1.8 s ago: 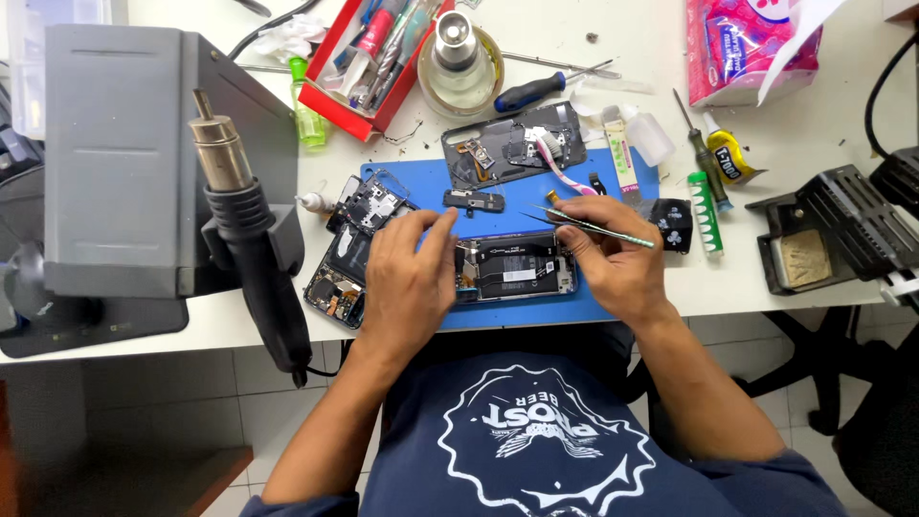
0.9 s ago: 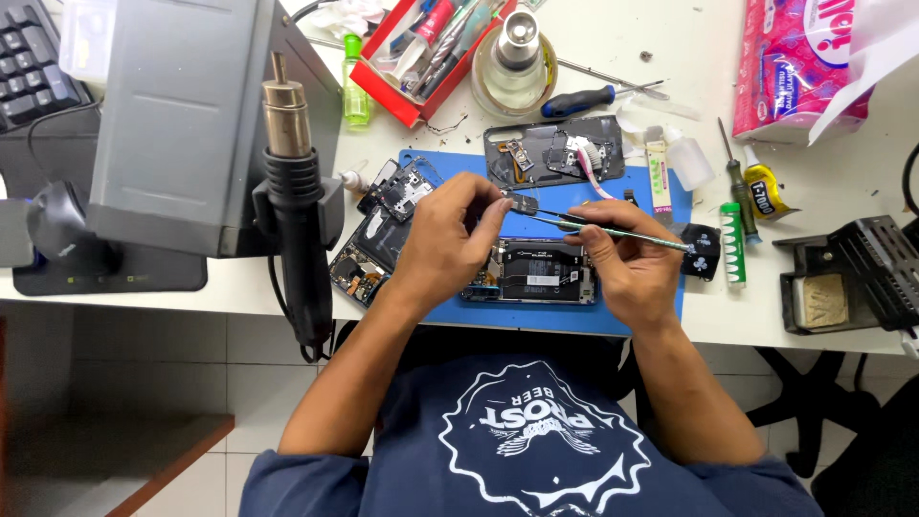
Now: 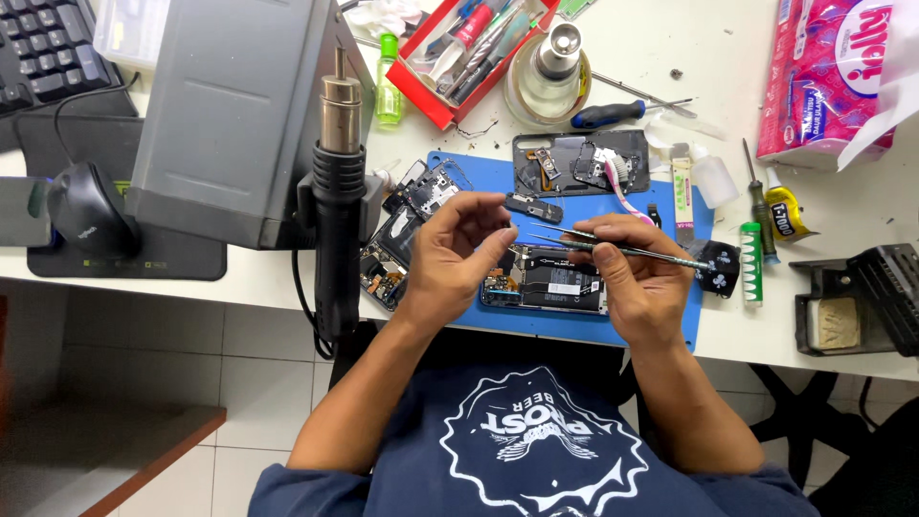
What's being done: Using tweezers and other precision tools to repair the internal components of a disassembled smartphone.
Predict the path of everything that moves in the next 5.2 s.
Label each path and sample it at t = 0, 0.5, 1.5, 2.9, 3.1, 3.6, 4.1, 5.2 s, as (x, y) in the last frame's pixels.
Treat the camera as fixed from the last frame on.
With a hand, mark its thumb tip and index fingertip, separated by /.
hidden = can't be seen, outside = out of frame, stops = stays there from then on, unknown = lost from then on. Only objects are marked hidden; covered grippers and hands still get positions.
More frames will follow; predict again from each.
green metal tweezers: (620, 248) (598, 257) (595, 254) (595, 253) (597, 252) (599, 260) (614, 233) (620, 221)
thin antenna cable: (513, 233) (500, 232) hidden hidden hidden hidden (551, 227) (532, 221)
left hand: (513, 234)/(502, 200) (493, 225)/(502, 203) (498, 280)/(495, 274) (497, 281)/(492, 278) (495, 253)/(494, 251) (500, 248)/(501, 247) (544, 231)/(548, 227) (501, 219)/(512, 207)
right hand: (603, 245)/(601, 238) (569, 261)/(577, 246) (567, 255)/(564, 239) (571, 254)/(568, 240) (575, 252)/(572, 239) (574, 255)/(568, 255) (553, 235)/(553, 221) (568, 226)/(572, 227)

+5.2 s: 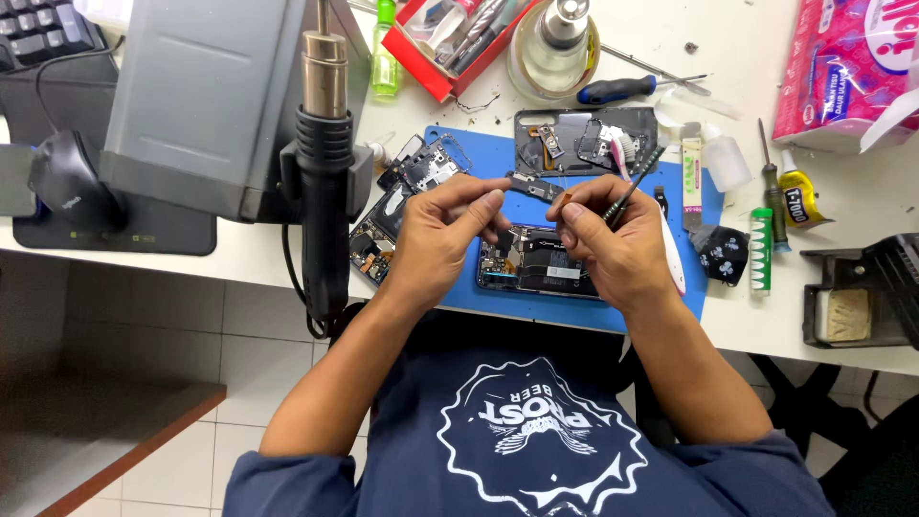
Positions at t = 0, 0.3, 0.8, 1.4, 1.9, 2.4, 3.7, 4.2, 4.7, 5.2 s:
green metal tweezers: (623, 201) (599, 217) (598, 227) (631, 211) (622, 207) (627, 196) (649, 187) (645, 179) (640, 180) (631, 187)
opened smartphone with battery: (543, 263) (543, 263) (538, 259) (567, 253) stops
thin antenna cable: (531, 200) (513, 224) (518, 223) (551, 207) (551, 201) (555, 191) (598, 181) (596, 175) (588, 177) (572, 184)
left hand: (498, 197)/(510, 185) (481, 227)/(488, 223) (478, 231)/(484, 227) (510, 187)/(517, 181) (514, 187)/(523, 173) (516, 191)/(522, 181) (589, 183)/(603, 176) (586, 173)/(597, 174) (582, 167)/(586, 174) (566, 171)/(579, 185)
right hand: (569, 206)/(572, 207) (552, 220)/(555, 221) (558, 233)/(555, 234) (587, 218)/(585, 220) (580, 218)/(577, 217) (591, 206)/(591, 207) (604, 179)/(602, 177) (604, 175)/(597, 180) (595, 176)/(591, 173) (578, 185)/(581, 173)

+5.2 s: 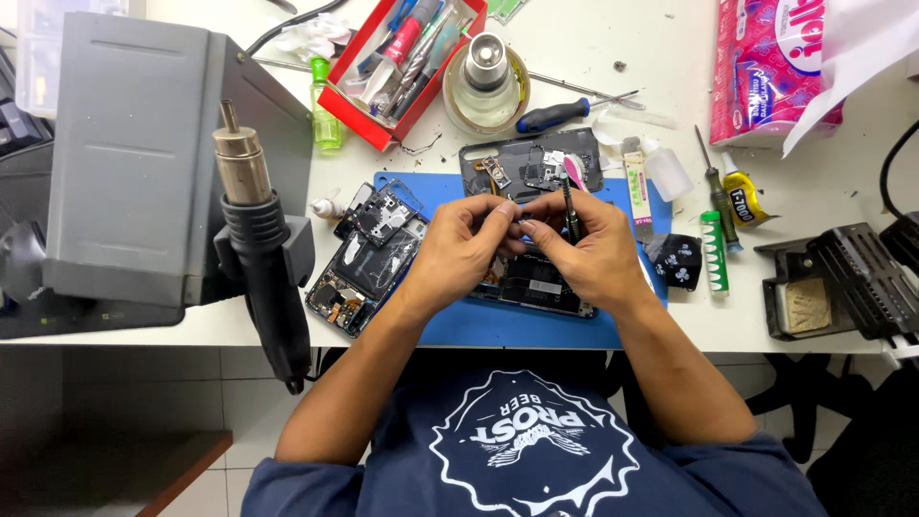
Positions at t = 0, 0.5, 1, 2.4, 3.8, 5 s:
green metal tweezers: (572, 217) (548, 250) (502, 268) (503, 272) (545, 235) (493, 259)
left hand: (509, 206)/(526, 216) (449, 220)/(463, 213) (437, 246)/(450, 241) (438, 259)/(449, 253) (489, 240)/(500, 247) (449, 268)/(450, 253)
right hand: (521, 220)/(523, 208) (515, 253)/(512, 244) (485, 268)/(480, 258) (503, 277)/(483, 259) (522, 247)/(518, 239) (487, 265)/(475, 264)

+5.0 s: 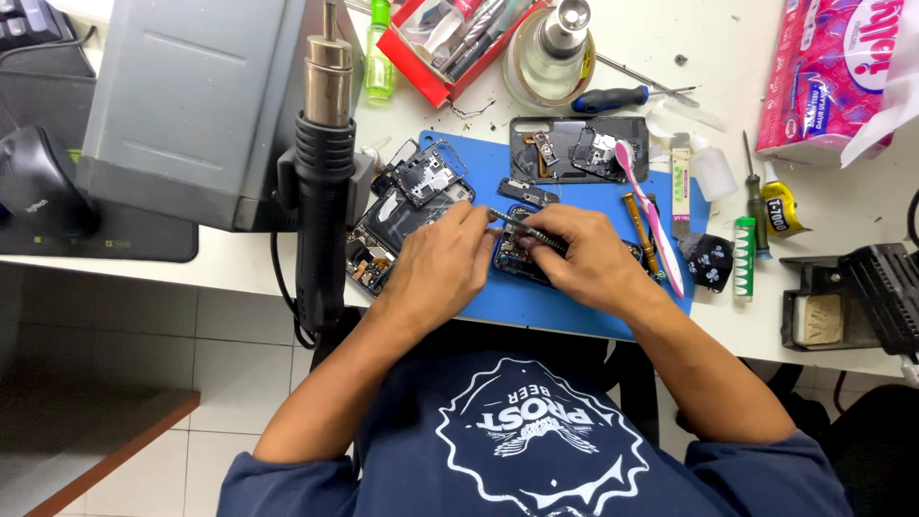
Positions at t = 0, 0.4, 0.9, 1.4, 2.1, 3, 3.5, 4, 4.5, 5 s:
green metal tweezers: (534, 233) (528, 221) (520, 217) (552, 220) (536, 255) (515, 260) (508, 259) (504, 266) (505, 265) (552, 258)
left hand: (490, 236)/(491, 222) (492, 243)/(492, 235) (485, 244)/(488, 239) (514, 239)/(515, 233) (515, 239)/(521, 238) (490, 224)/(500, 212) (486, 227)/(498, 214) (483, 232)/(494, 227) (486, 230)/(499, 223) (490, 252)/(510, 240)
right hand: (526, 239)/(515, 235) (522, 236)/(514, 229) (518, 229)/(507, 217) (535, 233)/(525, 221) (544, 244)/(531, 244) (530, 239)/(519, 241) (527, 236)/(514, 238) (523, 242)/(514, 244) (526, 247)/(516, 244) (563, 255)/(542, 239)

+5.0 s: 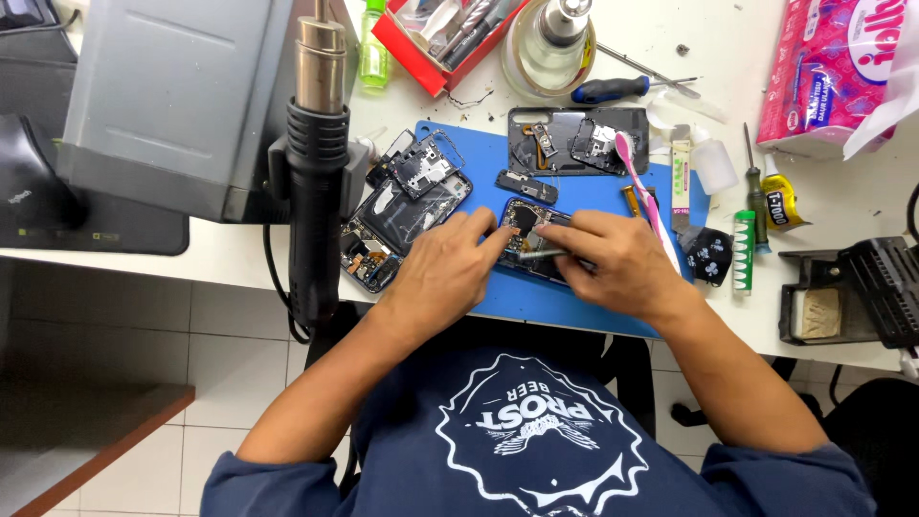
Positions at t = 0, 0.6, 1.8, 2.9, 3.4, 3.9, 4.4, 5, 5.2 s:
green metal tweezers: (551, 253) (531, 263) (550, 258) (557, 253) (562, 249) (555, 187) (589, 182) (606, 183) (625, 181)
small black speaker module: (527, 187) (527, 187) (527, 187) (527, 187) (527, 187) (527, 187) (539, 184) (543, 161) (539, 160)
left hand: (489, 246)/(509, 234) (480, 250)/(501, 232) (519, 264)/(514, 229) (527, 275)/(518, 224) (528, 264)/(519, 219) (512, 210)/(509, 180) (511, 180)/(501, 148) (543, 165)/(554, 175) (539, 162)/(549, 169)
right hand: (562, 249)/(542, 234) (546, 258)/(514, 231) (553, 254)/(538, 230) (550, 244)/(540, 226) (555, 244)/(543, 219) (549, 195)/(550, 177) (568, 199)/(564, 189) (591, 183)/(585, 187) (610, 179)/(597, 172)

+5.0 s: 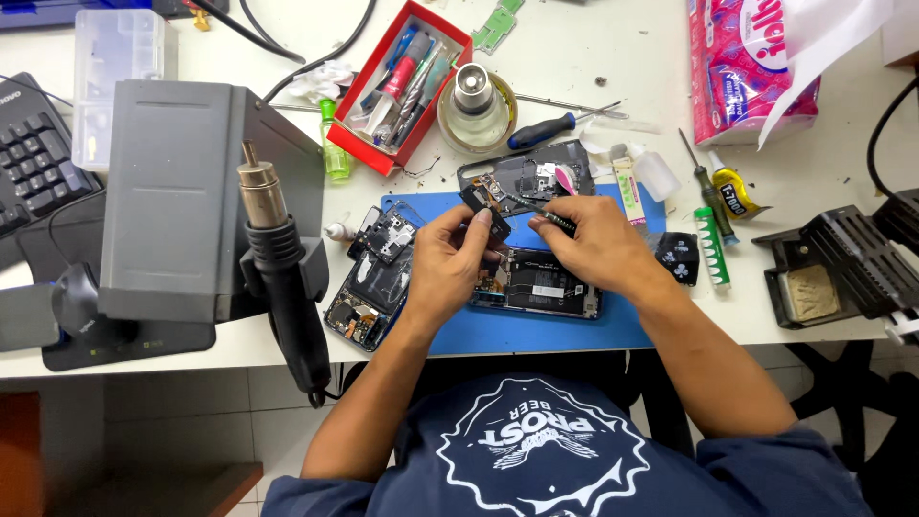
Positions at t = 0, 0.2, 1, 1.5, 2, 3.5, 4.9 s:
green metal tweezers: (551, 217) (566, 212) (591, 231) (526, 213) (622, 190) (569, 184) (583, 184)
small black speaker module: (485, 213) (484, 211) (498, 210) (462, 202) (478, 193) (497, 199) (502, 198)
left hand: (486, 216)/(501, 221) (484, 213)/(497, 216) (516, 214)/(510, 197) (473, 205)/(479, 191) (475, 193)/(490, 184) (506, 192)/(516, 190) (512, 188)/(523, 186)
right hand: (537, 220)/(534, 224) (552, 213)/(539, 210) (577, 228)/(569, 211) (537, 220)/(531, 214) (620, 184)/(638, 168) (535, 184)/(528, 207) (545, 188)/(533, 203)

